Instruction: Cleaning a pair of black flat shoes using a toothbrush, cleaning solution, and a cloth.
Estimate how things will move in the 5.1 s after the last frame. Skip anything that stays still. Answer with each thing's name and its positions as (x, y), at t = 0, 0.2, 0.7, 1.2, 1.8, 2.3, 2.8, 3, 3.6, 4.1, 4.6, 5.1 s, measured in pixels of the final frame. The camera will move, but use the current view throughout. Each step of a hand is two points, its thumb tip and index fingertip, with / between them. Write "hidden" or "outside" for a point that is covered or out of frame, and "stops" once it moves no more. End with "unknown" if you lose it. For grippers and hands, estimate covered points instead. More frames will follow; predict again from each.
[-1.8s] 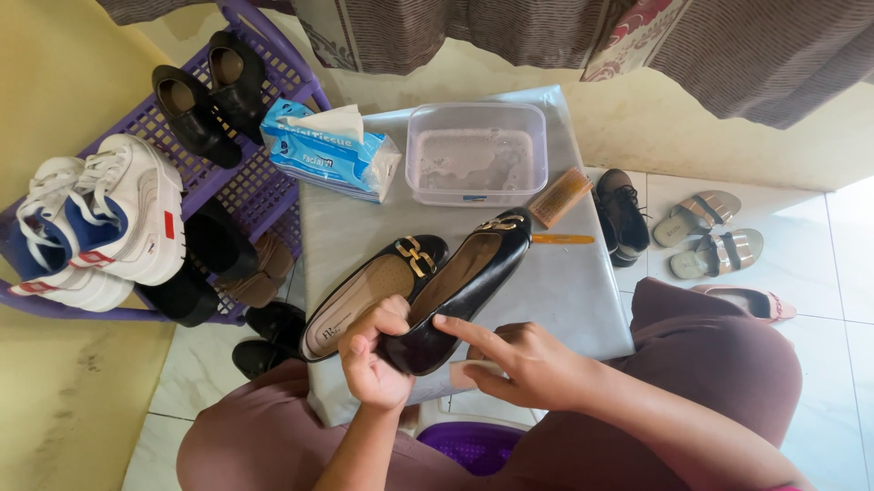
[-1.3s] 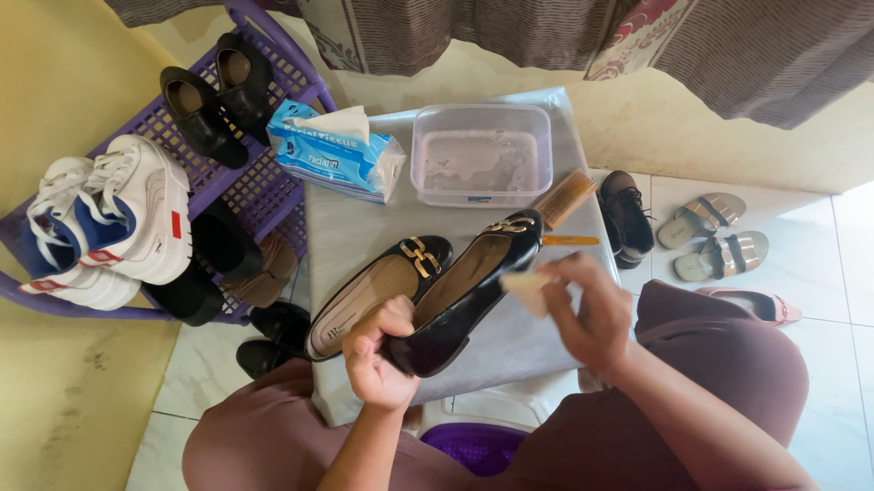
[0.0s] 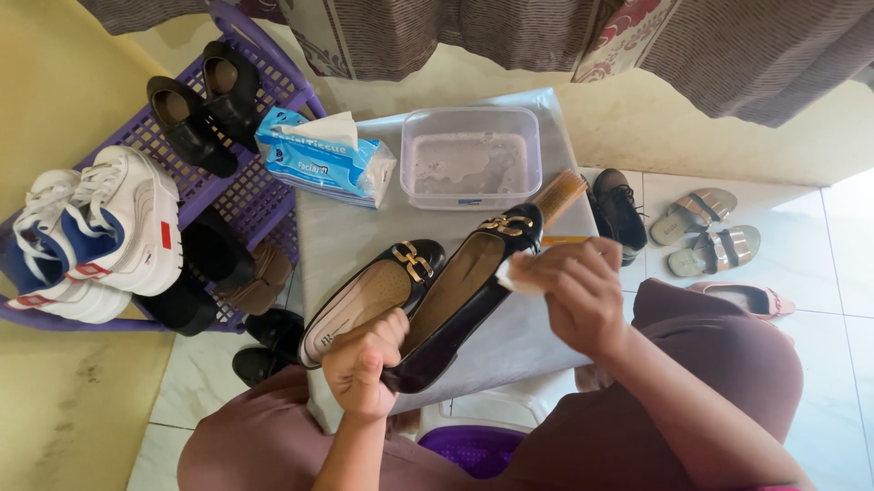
folded white tissue: (513, 276) (521, 273) (542, 247) (558, 269) (568, 283) stops
orange toothbrush: (552, 241) (552, 241) (552, 241) (552, 241) (534, 240) (525, 239) (525, 234) (521, 233) (524, 196) (516, 194) stops
left hand: (379, 353)/(393, 377) (371, 348)/(388, 370) (409, 331)/(408, 357) (445, 335)/(416, 354) (475, 350)/(453, 335) (467, 340)/(454, 323) (465, 355)/(464, 331) (465, 356)/(470, 331) (462, 337)/(462, 334) (469, 338)/(464, 327) (469, 339)/(462, 325) (468, 330)/(455, 329)
right hand: (531, 268)/(517, 269) (541, 269)/(525, 262) (569, 257)/(547, 242) (571, 257)/(561, 248) (573, 251)/(570, 243) (555, 248)/(553, 236) (559, 241)/(560, 236) (557, 237)/(560, 232) (552, 188)/(547, 181) (538, 192)/(526, 186) stops

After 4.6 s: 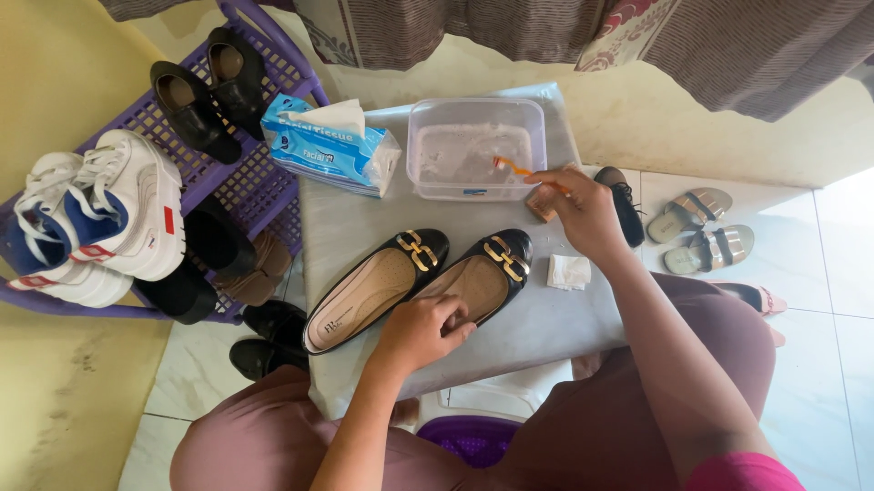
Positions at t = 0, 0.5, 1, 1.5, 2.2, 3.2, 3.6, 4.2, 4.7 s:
orange toothbrush: (530, 175) (525, 173) (517, 181) (521, 183) (517, 183) (510, 183) (525, 171) (525, 165) (532, 160)
left hand: (469, 331)/(463, 318) (468, 322)/(455, 321) (464, 309)/(443, 325) (461, 306)/(446, 318) (458, 307)/(450, 314) stops
right hand: (544, 189)/(532, 179) (543, 184)/(532, 177) (550, 184)/(536, 181) (565, 177)/(546, 177) (563, 177)/(542, 180) (554, 183)/(536, 180) (555, 183)/(540, 175) (559, 189)/(543, 175) (578, 186)/(559, 174)

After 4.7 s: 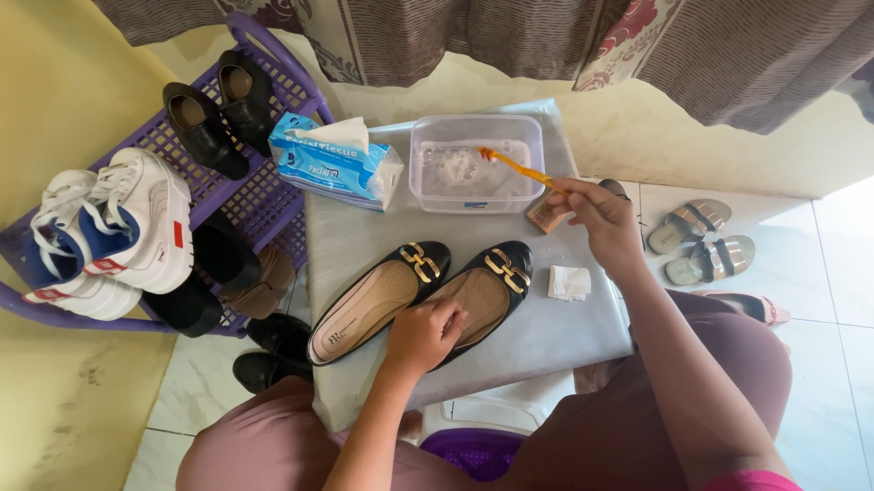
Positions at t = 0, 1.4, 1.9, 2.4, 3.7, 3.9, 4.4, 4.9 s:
orange toothbrush: (529, 172) (528, 187) (541, 189) (559, 170) (565, 173) (561, 186) (563, 211) (558, 239)
left hand: (460, 314)/(455, 320) (465, 316)/(456, 318) (506, 317)/(499, 280) (510, 312)/(514, 268) (524, 295)/(519, 263) (517, 300)/(513, 274) (507, 306)/(502, 282) (512, 308)/(504, 284)
right hand: (574, 196)/(555, 185) (582, 201)/(567, 211) (601, 205)/(586, 211) (622, 195)/(603, 202) (635, 184)/(615, 191) (644, 183)/(620, 192) (637, 189)/(613, 203) (609, 198)/(592, 212)

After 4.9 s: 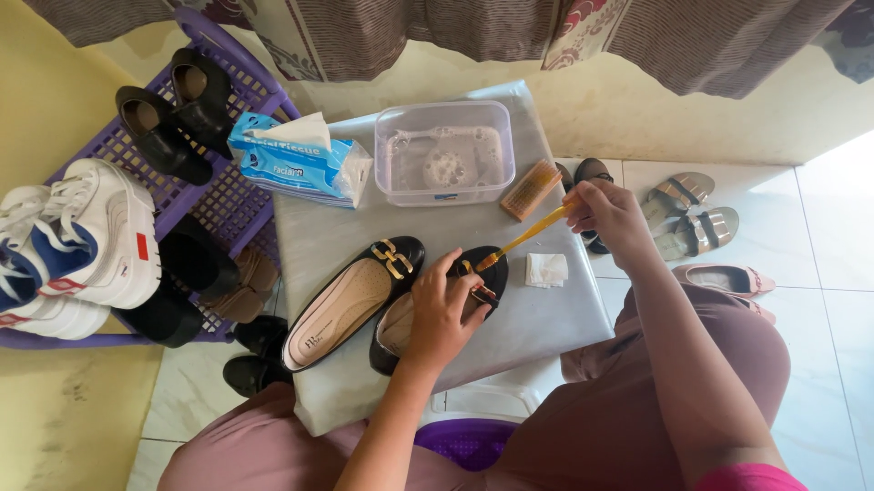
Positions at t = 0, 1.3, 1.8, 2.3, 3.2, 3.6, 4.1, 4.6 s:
right hand: (584, 184)/(568, 199) (569, 196)/(568, 200) (577, 190)/(577, 194) (582, 192)/(583, 194) (584, 191)/(585, 193) (573, 194)/(572, 196) (562, 195)/(562, 197) (567, 188)/(567, 191)

